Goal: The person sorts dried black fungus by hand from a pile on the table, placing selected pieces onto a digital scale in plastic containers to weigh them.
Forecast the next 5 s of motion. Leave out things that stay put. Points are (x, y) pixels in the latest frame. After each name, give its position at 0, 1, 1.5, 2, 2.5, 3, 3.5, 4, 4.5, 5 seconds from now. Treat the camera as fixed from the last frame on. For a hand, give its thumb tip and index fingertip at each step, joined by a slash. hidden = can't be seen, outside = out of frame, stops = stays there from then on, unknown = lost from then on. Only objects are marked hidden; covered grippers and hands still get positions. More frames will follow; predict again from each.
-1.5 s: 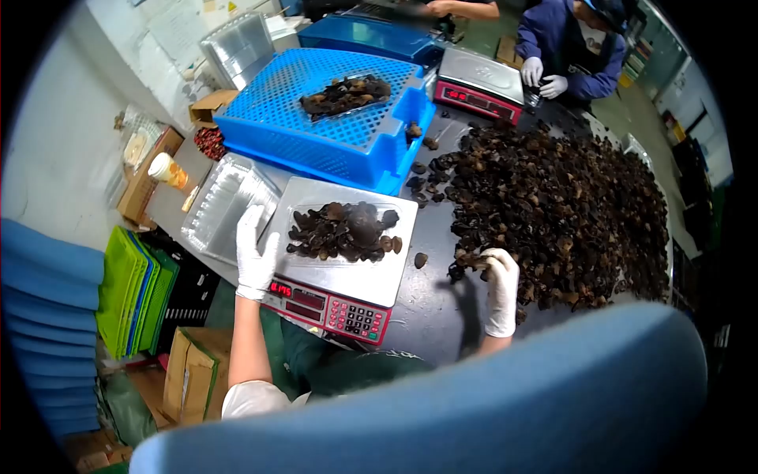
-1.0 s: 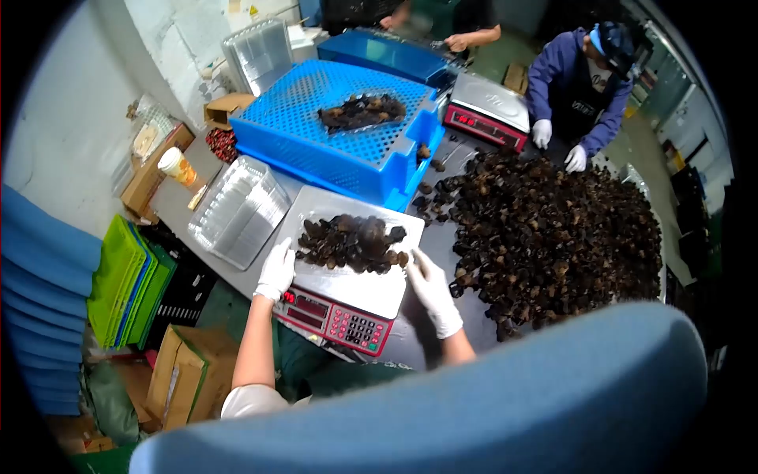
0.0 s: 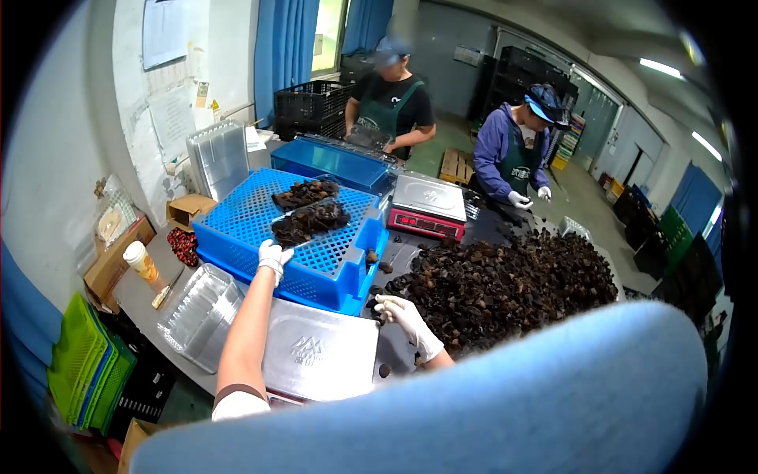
left hand: (279, 244)/(270, 236) (189, 302)/(189, 307) (301, 383)/(305, 377) (437, 352)/(442, 330) (421, 404)/(435, 388) (410, 393)/(413, 364) (458, 390)/(467, 369) (426, 422)/(435, 410) (450, 428)/(458, 417) (469, 410)/(474, 398)
right hand: (384, 303)/(376, 298) (485, 369)/(485, 362) (446, 396)/(449, 385) (481, 415)/(490, 414) (452, 416)/(456, 404) (469, 417)/(465, 408) (501, 403)/(507, 394) (475, 405)/(485, 396) (519, 416)/(514, 414) (538, 430)/(519, 435)

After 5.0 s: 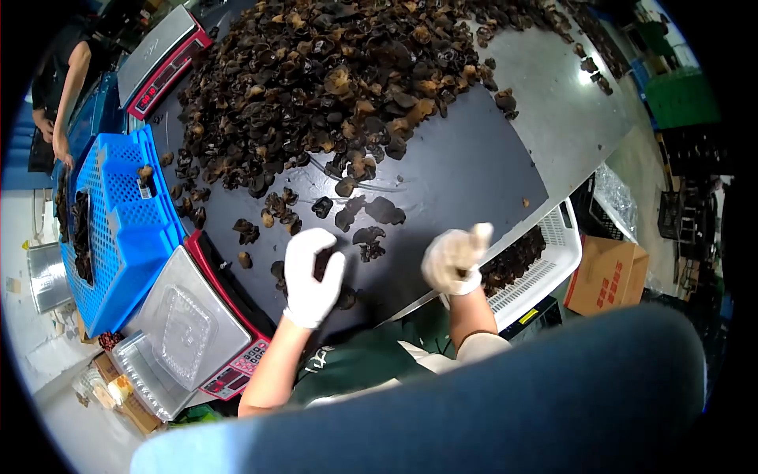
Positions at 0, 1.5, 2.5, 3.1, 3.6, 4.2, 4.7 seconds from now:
double handful of black fungus: hidden (301, 274) (301, 274) (305, 274) (318, 284) stops
left hand: (341, 257)/(330, 241) (307, 316)/(281, 288) (374, 293)/(374, 259) (295, 293)/(280, 268) (294, 298)/(261, 273) (297, 239)/(288, 233) (314, 245)/(310, 227)
right hand: (475, 237)/(443, 267) (376, 303)/(364, 281) (354, 253)/(346, 239) (346, 284)/(336, 266) (389, 296)/(380, 284) (444, 270)/(445, 280) (366, 236)/(361, 228)

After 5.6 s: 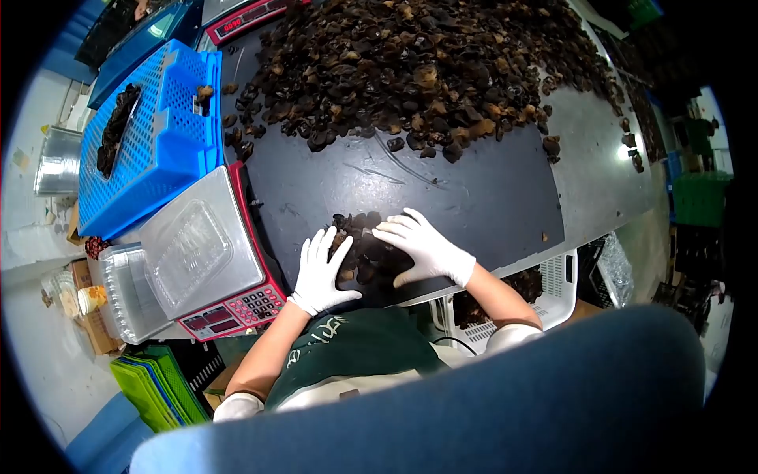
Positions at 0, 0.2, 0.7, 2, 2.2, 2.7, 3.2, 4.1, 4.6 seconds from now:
double handful of black fungus: (365, 249) (359, 249) (348, 246) (181, 248) (180, 262) (183, 263) (188, 260) stops
left hand: (359, 295)/(350, 238) (363, 278)/(344, 216) (352, 258)/(342, 221) (186, 261)/(169, 237) (181, 275)/(153, 251) (196, 287)/(155, 253) (288, 308)/(279, 282) (321, 279)/(323, 267) (165, 258)/(158, 249)
right hand: (399, 283)/(377, 232) (385, 286)/(374, 232) (356, 260)/(332, 219) (173, 260)/(159, 233) (188, 278)/(157, 240) (190, 284)/(165, 250) (370, 254)/(366, 210) (294, 237)/(292, 224) (179, 248)/(174, 236)

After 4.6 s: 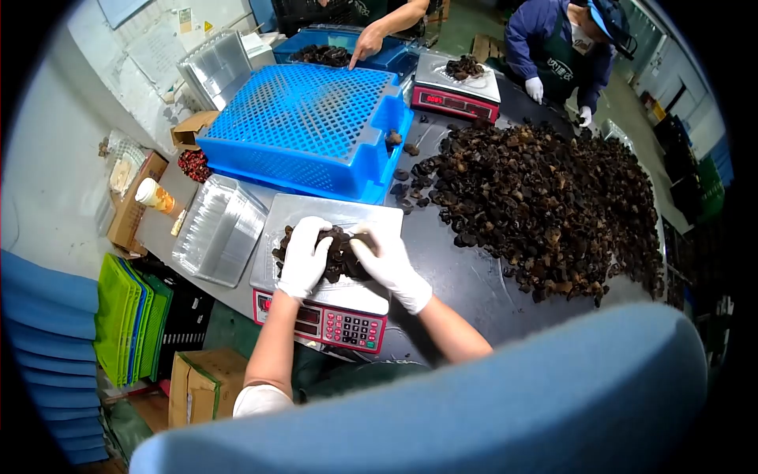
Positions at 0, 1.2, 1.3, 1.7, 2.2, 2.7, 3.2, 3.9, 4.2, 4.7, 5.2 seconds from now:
clear plastic tray: (326, 252) (326, 252) (326, 252) (326, 252) (328, 253) (320, 181) (295, 92) stops
clear plastic tray: hidden hidden hidden hidden hidden hidden hidden hidden hidden (319, 240) (357, 250)
double handful of black fungus: (332, 252) (317, 256) (316, 256) (325, 254) (328, 252) (320, 178) (295, 92) stops
left hand: (327, 241)/(328, 230) (264, 268)/(261, 254) (263, 268)/(259, 253) (243, 274)/(238, 259) (271, 275)/(268, 266) (264, 209)/(261, 200) (266, 149)/(258, 144) (211, 225)/(206, 220) (205, 220)/(198, 212) (296, 263)/(289, 244) (415, 300)/(426, 276)
right hand: (354, 245)/(356, 233) (345, 231)/(344, 217) (327, 230)/(331, 216) (417, 217)/(416, 208) (383, 263)/(389, 249) (369, 173)/(372, 161) (395, 187)/(394, 177) (530, 264)/(530, 256) (551, 236)/(566, 231) (491, 304)/(500, 277) (511, 285)/(523, 271)

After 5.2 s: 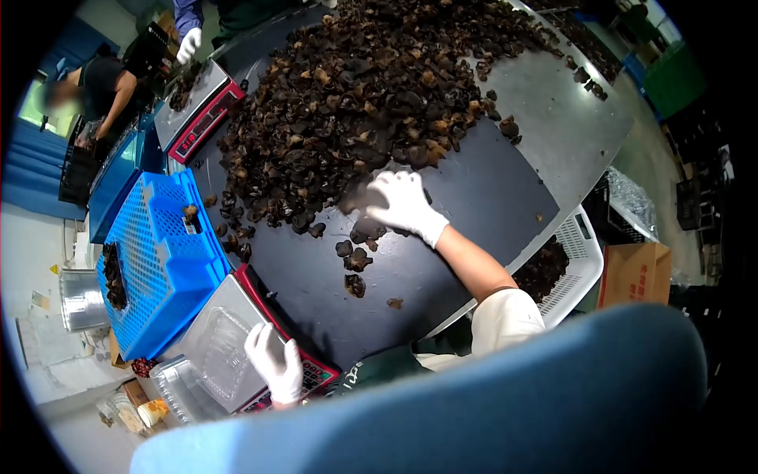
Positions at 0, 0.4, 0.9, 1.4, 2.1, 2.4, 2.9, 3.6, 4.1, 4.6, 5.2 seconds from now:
left hand: (289, 343)/(268, 327) (359, 287)/(353, 266) (360, 300)/(357, 295) (360, 274)/(349, 250) (348, 304)/(334, 285) (355, 306)/(352, 298) (344, 268)/(336, 248) (361, 275)/(354, 263) (333, 224)/(322, 202) (330, 290)/(332, 281) (340, 287)/(337, 275)
right hand: (373, 216)/(373, 189) (406, 257)/(397, 231) (542, 212)/(532, 230) (390, 291)/(383, 276) (496, 197)/(483, 204) (394, 298)/(381, 287) (388, 258)/(383, 241) (377, 256)/(367, 251) (465, 198)/(432, 194) (370, 331)/(362, 324) (377, 246)/(369, 246)

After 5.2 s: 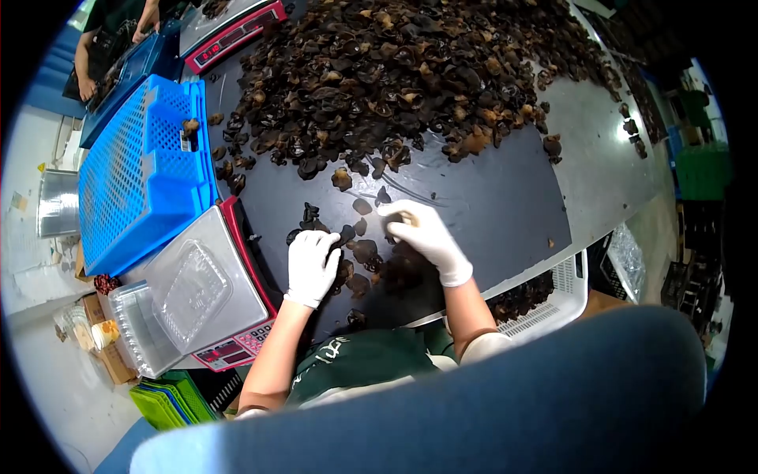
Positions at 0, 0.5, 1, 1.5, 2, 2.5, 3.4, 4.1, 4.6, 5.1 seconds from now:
handful of black fungus: hidden hidden (369, 267) (369, 267) (351, 274) (330, 275) (427, 223) (414, 231) (325, 249) (156, 313)
small handful of black fungus: hidden hidden hidden hidden hidden hidden hidden (330, 241) (215, 310) (156, 324)
left hand: (335, 252)/(336, 237) (284, 246)/(285, 218) (354, 326)/(360, 312) (334, 294)/(335, 285) (322, 225)/(315, 207) (284, 267)/(290, 255) (388, 240)/(381, 216) (331, 245)/(327, 223) (194, 285)/(199, 279) (136, 322)/(138, 310)
right hand: (392, 220)/(382, 218) (342, 249)/(336, 243) (546, 274)/(522, 270) (410, 291)/(411, 245) (363, 302)/(357, 245) (326, 288)/(311, 266) (437, 195)/(433, 204) (424, 204)/(409, 202) (326, 215)/(315, 223) (168, 318)/(153, 304)

